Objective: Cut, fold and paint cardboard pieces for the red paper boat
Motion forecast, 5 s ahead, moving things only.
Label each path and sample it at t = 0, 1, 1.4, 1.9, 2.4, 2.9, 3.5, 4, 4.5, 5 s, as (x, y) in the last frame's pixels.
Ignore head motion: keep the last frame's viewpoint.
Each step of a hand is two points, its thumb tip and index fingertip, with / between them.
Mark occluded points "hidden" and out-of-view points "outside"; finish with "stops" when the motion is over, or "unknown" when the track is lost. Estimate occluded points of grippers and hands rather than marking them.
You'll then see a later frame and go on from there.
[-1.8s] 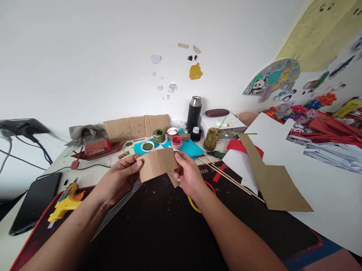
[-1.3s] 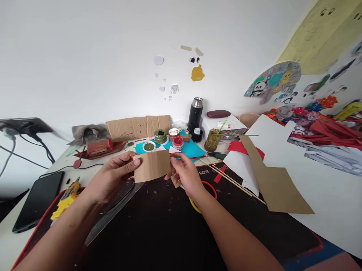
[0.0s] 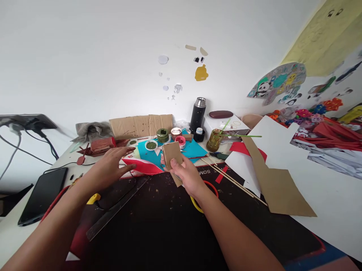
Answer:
small corrugated cardboard strip: (173, 155) (166, 158) (158, 169) (162, 248) (164, 257) (147, 199) (155, 178) (149, 191) (146, 185) (156, 187)
red paper boat: (143, 167) (144, 179) (141, 181) (146, 178) (149, 175) (144, 181) stops
left hand: (139, 164)/(136, 152) (147, 172)/(148, 165) (152, 171)/(155, 150) (161, 171)/(161, 162) (146, 168)/(149, 164) (145, 163)/(152, 157) (153, 169)/(155, 162) (162, 177)/(160, 170) unknown
right hand: (170, 157)/(165, 154) (175, 154)/(162, 158) (157, 175)/(153, 161) (154, 172)/(152, 170) (147, 243)/(157, 213) (159, 174)/(166, 177) (168, 164)/(168, 170) (162, 170)/(162, 179) (164, 167)/(155, 174) (147, 195)/(146, 178)

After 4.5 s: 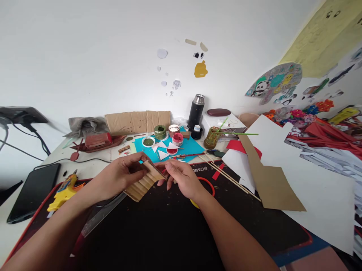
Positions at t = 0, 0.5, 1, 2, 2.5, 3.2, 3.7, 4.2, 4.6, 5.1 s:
small corrugated cardboard strip: (144, 181) (154, 183) (158, 167) (161, 167) (159, 158) (154, 166) (154, 172) (152, 177) (151, 174) (153, 173)
red paper boat: (141, 178) (141, 178) (141, 178) (141, 178) (141, 178) (143, 179) (133, 181) (133, 183) (140, 183) (147, 182)
right hand: (162, 163)/(153, 170) (145, 191)/(143, 174) (161, 171)/(153, 163) (150, 176)/(157, 157) (151, 166)/(154, 150) (150, 174)/(153, 165) (151, 182)/(153, 170) (148, 188)/(148, 173) (147, 182)/(148, 168) (149, 177)/(150, 169)

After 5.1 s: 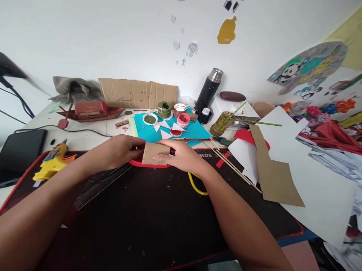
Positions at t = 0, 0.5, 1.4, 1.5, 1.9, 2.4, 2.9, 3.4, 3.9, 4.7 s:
small corrugated cardboard strip: (156, 154) (155, 153) (162, 139) (167, 134) (159, 136) (151, 140) (153, 139) (153, 140) (154, 144) (155, 145)
red paper boat: (149, 163) (149, 163) (151, 145) (158, 140) (153, 134) (149, 131) (153, 132) (154, 134) (158, 138) (158, 135)
right hand: (151, 158)/(151, 149) (150, 159)/(151, 149) (154, 150)/(159, 134) (158, 143)/(164, 129) (153, 149)/(157, 127) (156, 143)/(156, 126) (153, 144)/(155, 132) (153, 144)/(154, 133) (159, 138)/(158, 133) (161, 140)/(158, 133)

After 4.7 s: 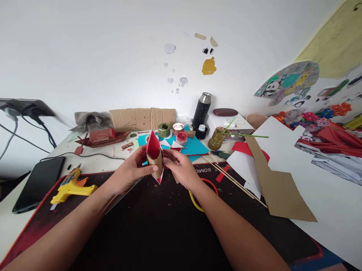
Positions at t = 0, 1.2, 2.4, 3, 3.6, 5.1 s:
small corrugated cardboard strip: (156, 163) (156, 163) (152, 158) (146, 152) (150, 151) (160, 146)
red paper boat: (154, 157) (155, 158) (152, 163) (146, 154) (149, 158) (157, 153)
left hand: (161, 165)/(159, 147) (156, 161)/(158, 149) (153, 149)/(155, 150) (145, 145)/(143, 144) (142, 155)/(144, 145) (126, 143)/(136, 132)
right hand: (160, 159)/(158, 152) (160, 158)/(159, 151) (157, 162)/(154, 156) (151, 168)/(154, 149) (159, 163)/(157, 154) (171, 150)/(171, 150)

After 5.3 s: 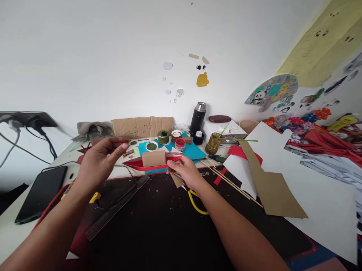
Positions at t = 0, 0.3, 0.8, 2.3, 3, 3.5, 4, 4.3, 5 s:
small corrugated cardboard strip: (153, 159) (150, 165) (137, 153) (154, 176) (153, 174) (161, 153) (156, 157) (152, 159) (158, 152)
red paper boat: (153, 166) (150, 172) (145, 180) (152, 190) stops
left hand: (131, 142)/(129, 140) (147, 158)/(144, 157) (133, 145)/(129, 146) (150, 178)/(147, 181) (153, 167)/(151, 166) (155, 160)/(150, 162) (162, 163)/(157, 165) (155, 157)/(152, 162) (148, 152)/(146, 171)
right hand: (166, 160)/(168, 161) (159, 167)/(162, 167) (153, 182)/(155, 170) (164, 166)/(168, 174) (165, 164)/(164, 171) (163, 165)/(160, 167) (159, 166)/(162, 174) (163, 164)/(161, 175) (167, 159)/(166, 170)

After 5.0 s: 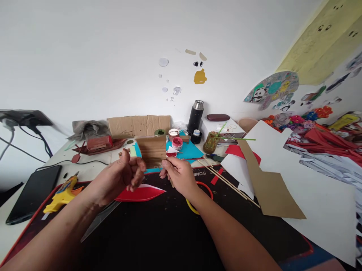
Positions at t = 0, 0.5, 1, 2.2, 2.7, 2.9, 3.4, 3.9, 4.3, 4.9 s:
small corrugated cardboard strip: (152, 151) (153, 152) (153, 153) (152, 160) (156, 164) (152, 170) (155, 175) (153, 184) (150, 190) (153, 194)
left hand: (139, 152)/(139, 171) (158, 164)/(151, 169) (161, 164)/(152, 171) (158, 166)/(156, 157) (161, 168)/(160, 161) (157, 163)/(153, 162) (160, 167)/(158, 165) (159, 166)/(153, 169) (157, 163)/(152, 172) (158, 166)/(152, 174)
right hand: (162, 158)/(161, 169) (154, 165)/(158, 172) (156, 164)/(164, 174) (153, 168)/(156, 172) (156, 166)/(157, 167) (150, 171)/(152, 171) (155, 167)/(158, 170) (155, 167)/(157, 170) (151, 171)/(156, 176) (154, 169)/(157, 173)

